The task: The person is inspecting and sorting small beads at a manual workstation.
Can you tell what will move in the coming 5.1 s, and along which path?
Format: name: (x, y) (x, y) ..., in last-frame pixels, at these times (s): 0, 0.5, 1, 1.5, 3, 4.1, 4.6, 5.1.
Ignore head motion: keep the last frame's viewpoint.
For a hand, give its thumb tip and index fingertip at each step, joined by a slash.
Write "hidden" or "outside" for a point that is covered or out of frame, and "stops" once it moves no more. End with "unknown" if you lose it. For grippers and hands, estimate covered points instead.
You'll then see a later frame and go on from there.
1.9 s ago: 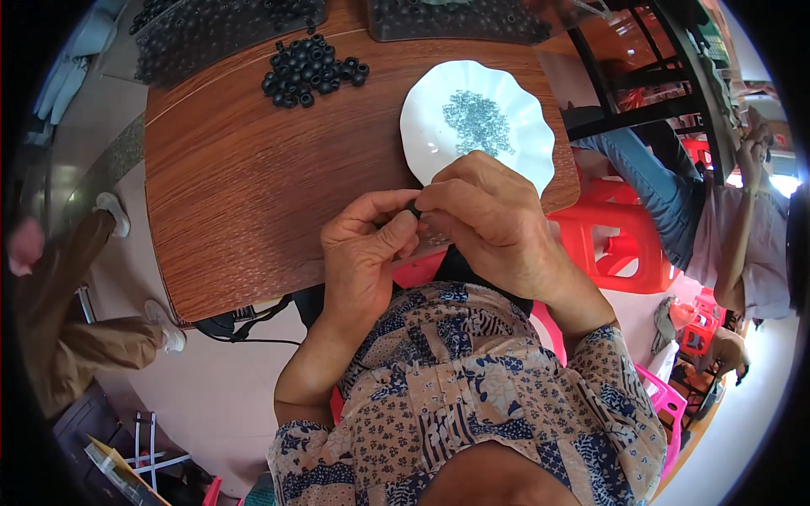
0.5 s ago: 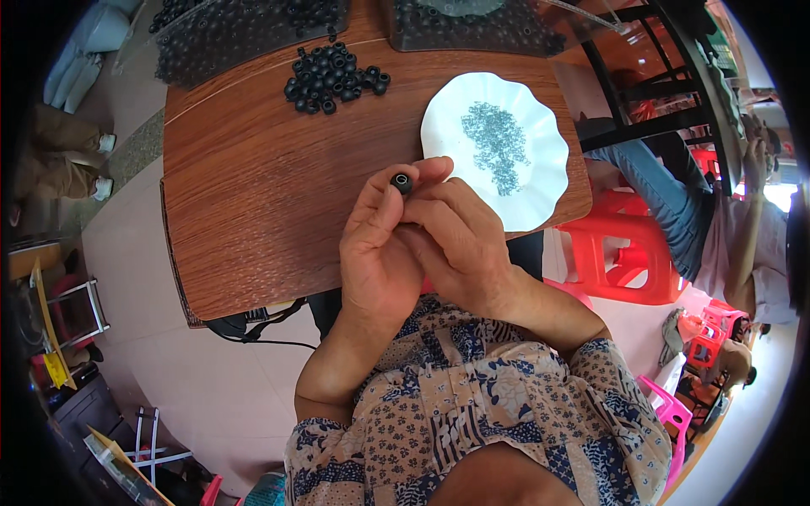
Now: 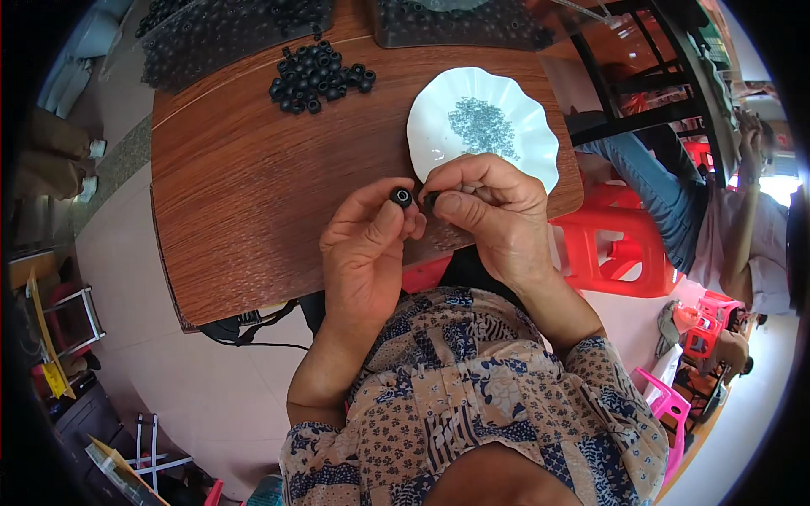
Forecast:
black bead: (401, 197) (413, 204) (416, 206) (417, 208) (389, 205) hidden hidden hidden
left hand: (387, 206)/(402, 181) (405, 211)/(407, 186) (412, 214)/(415, 190) unknown
right hand: (441, 205)/(436, 182) (437, 202)/(430, 185) (436, 208)/(432, 190) (434, 214)/(428, 195) (405, 211)/(402, 192) (430, 221)/(430, 187) (424, 234)/(418, 216) (429, 227)/(427, 208)

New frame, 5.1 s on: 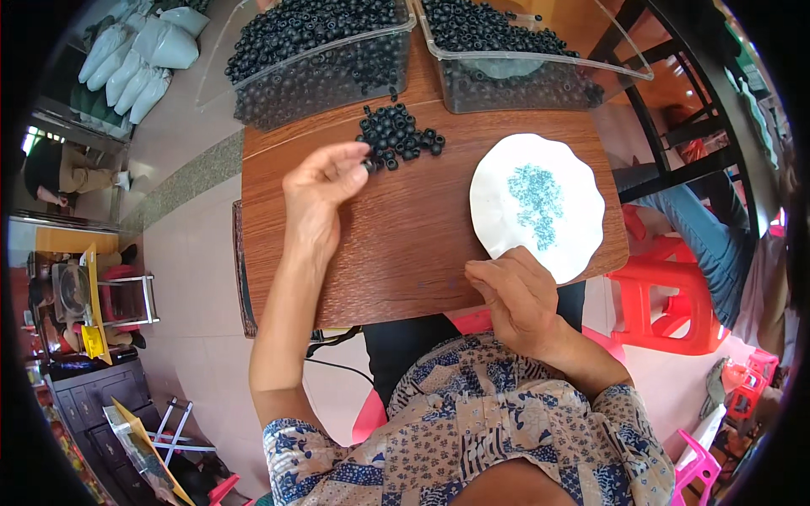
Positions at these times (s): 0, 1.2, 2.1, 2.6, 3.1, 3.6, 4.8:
black bead: (368, 164) (470, 281) (462, 273) (468, 269) (466, 267) (454, 257) (380, 214)
tiny metal ring: hidden hidden hidden (491, 262) (471, 272) hidden (381, 213)
left hand: (370, 167)/(362, 149) (465, 281)/(474, 269) (457, 277)/(464, 267) (465, 274)/(471, 258) (459, 273)/(465, 254) (451, 262)/(460, 247) (371, 216)/(377, 206)
right hand: (479, 278)/(477, 263) (489, 307)/(481, 283) (522, 224)/(522, 216) (494, 273)/(495, 255) (488, 273)/(481, 266) (479, 282)/(462, 250) (366, 108)/(366, 108)

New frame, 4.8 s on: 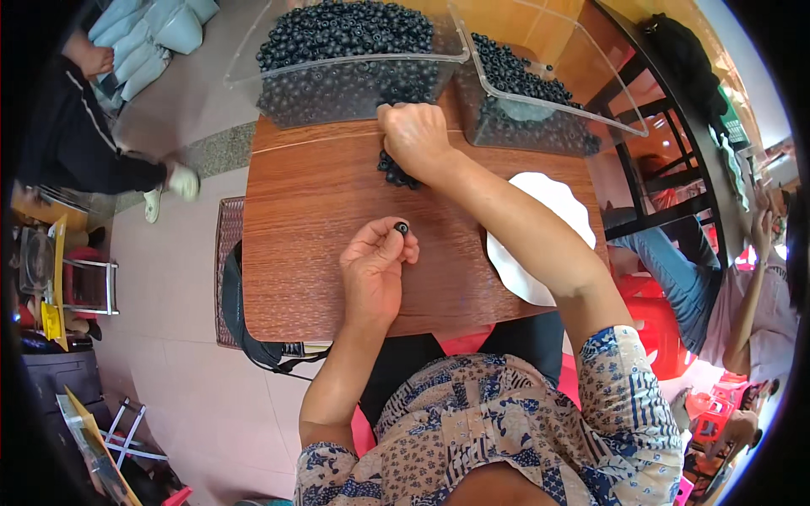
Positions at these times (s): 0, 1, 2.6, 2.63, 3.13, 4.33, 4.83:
black bead: (401, 229) (407, 233) (486, 277) (486, 277) (488, 275) (487, 266) (453, 236)
left hand: (394, 230)/(399, 221) (400, 237)/(406, 226) (484, 284)/(484, 265) (485, 284)/(485, 265) (481, 278)/(484, 263) (482, 269)/(487, 264) (451, 237)/(449, 221)
right hand: (391, 126)/(391, 126) (426, 197)/(417, 192) (500, 285)/(500, 271) (501, 285)/(500, 271) (503, 280)/(500, 268) (491, 278)/(499, 264) (486, 286)/(499, 248)

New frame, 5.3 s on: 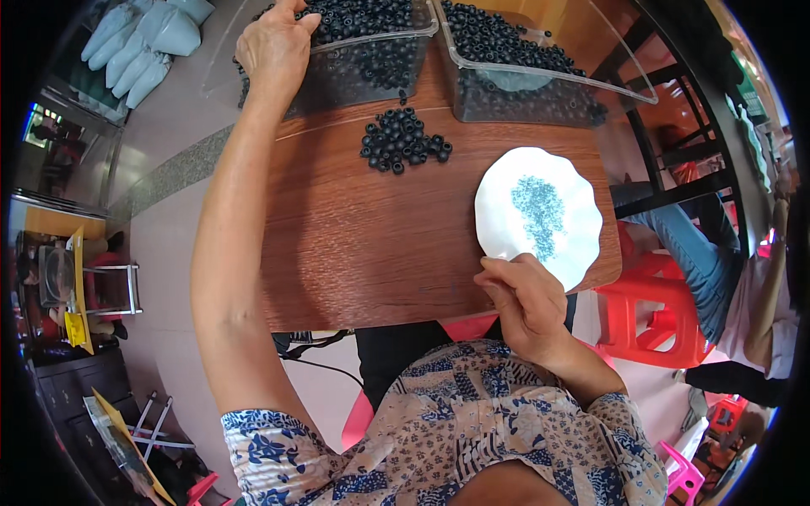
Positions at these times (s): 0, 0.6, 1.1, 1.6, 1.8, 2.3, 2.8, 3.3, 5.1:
black bead: hidden hidden hidden (469, 245) (475, 245) (471, 251) (476, 264) (468, 287) (459, 287)
left hand: (311, 15)/(299, 6) (384, 141)/(386, 122) (413, 165)/(414, 152) (462, 240)/(458, 207) (467, 252)/(464, 221) (464, 253)/(471, 235) (461, 258)/(480, 251) (463, 287)/(470, 271) (457, 289)/(458, 278)
right hand: (492, 281)/(491, 258) (479, 288)/(479, 270) (493, 269)/(494, 251) (474, 255)/(475, 229) (479, 257)/(482, 237) (487, 263)/(489, 249) (489, 272)/(483, 249) (485, 289)/(475, 276) (531, 245)/(530, 238)

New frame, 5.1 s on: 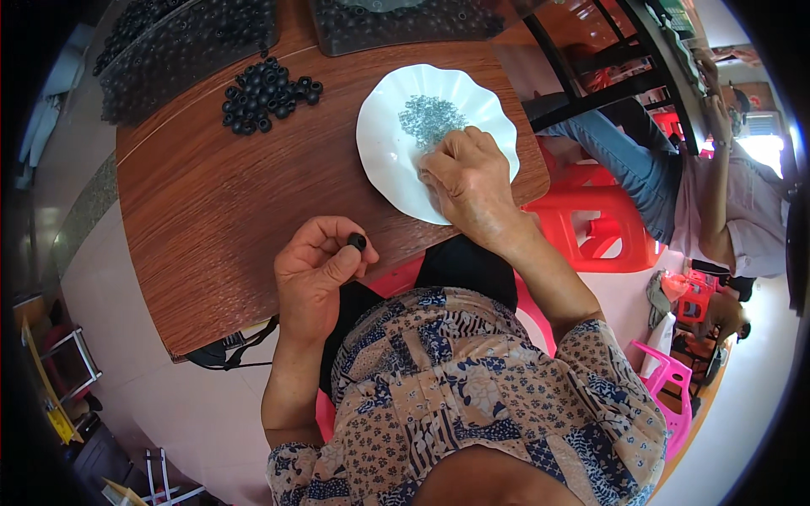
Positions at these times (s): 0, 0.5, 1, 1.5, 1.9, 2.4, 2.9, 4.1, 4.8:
black bead: (357, 242) (355, 232) (364, 233) (336, 222) (308, 212) (306, 210) (241, 198) (311, 204) (351, 213)
small black bead cap: hidden hidden hidden hidden hidden hidden hidden (331, 189) (360, 209)
tiny metal ring: hidden (408, 196) (373, 201) (338, 206) (309, 211) (308, 210) (241, 197) (314, 204) hidden
left hand: (355, 246)/(355, 232) (352, 237)/(354, 220) (362, 241)/(361, 222) (332, 229)/(341, 211) (301, 218)/(311, 200) (299, 217)/(307, 200) (240, 206)/(245, 189) (305, 211)/(309, 192) (351, 221)/(349, 200)
right hand: (434, 173)/(431, 165) (424, 199)/(421, 188) (388, 237)/(378, 225) (371, 251)/(345, 222) (334, 106)/(315, 90) (329, 105)/(301, 97) (316, 141)/(303, 129) (350, 192)/(332, 178) (374, 215)/(362, 197)

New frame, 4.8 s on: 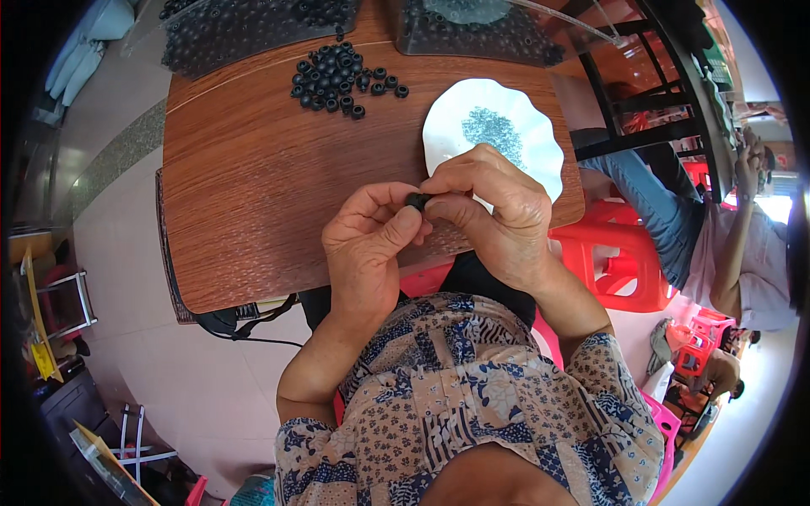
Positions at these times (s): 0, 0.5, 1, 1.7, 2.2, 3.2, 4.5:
left hand: (412, 209)/(412, 190) (412, 200)/(417, 185) (414, 199)/(423, 190) (414, 198)/(420, 183) (414, 193)/(417, 183) outside (385, 175)/(381, 162)
right hand: (435, 208)/(431, 187) (431, 212)/(428, 185) (432, 209)/(438, 186) (436, 203)/(446, 178) (430, 193)/(437, 182) (440, 227)/(438, 208) (458, 187)/(456, 168)

